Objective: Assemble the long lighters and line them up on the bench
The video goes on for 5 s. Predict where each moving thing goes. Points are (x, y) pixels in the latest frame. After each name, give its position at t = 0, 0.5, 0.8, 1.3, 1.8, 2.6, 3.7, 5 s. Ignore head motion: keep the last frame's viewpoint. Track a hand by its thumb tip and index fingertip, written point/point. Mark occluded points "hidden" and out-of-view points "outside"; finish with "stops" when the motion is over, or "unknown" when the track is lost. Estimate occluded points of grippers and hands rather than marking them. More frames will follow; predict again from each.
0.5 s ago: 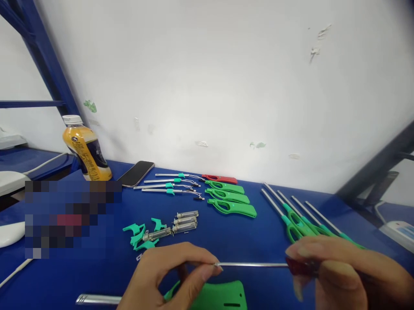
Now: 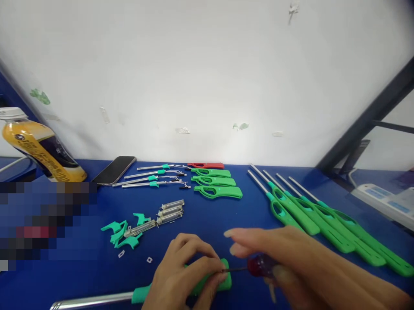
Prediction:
green long lighter with metal nozzle: (149, 294) (146, 292) (145, 291) (145, 290) (140, 294) (145, 282) stops
small screwdriver with red and clear handle: (252, 267) (246, 260) (244, 256) (241, 258) (228, 250) (210, 240) (210, 241) (213, 241)
left hand: (213, 268)/(225, 273) (219, 264)/(229, 269) (217, 268)/(228, 272) (217, 271)/(227, 276) (219, 293)/(222, 271) (200, 268)/(211, 251) stops
right hand: (259, 262)/(226, 250) (253, 250)/(224, 232) (246, 242)/(220, 226) (243, 244)/(218, 226) (228, 245)/(216, 249) (219, 229)/(188, 222) (224, 235)/(189, 225) (217, 235)/(200, 235)

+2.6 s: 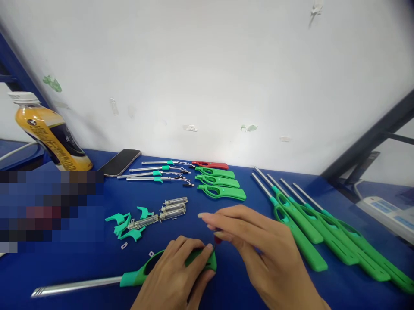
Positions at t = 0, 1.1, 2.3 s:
right hand: (227, 229)/(197, 219) (231, 236)/(198, 222) (225, 234)/(209, 233)

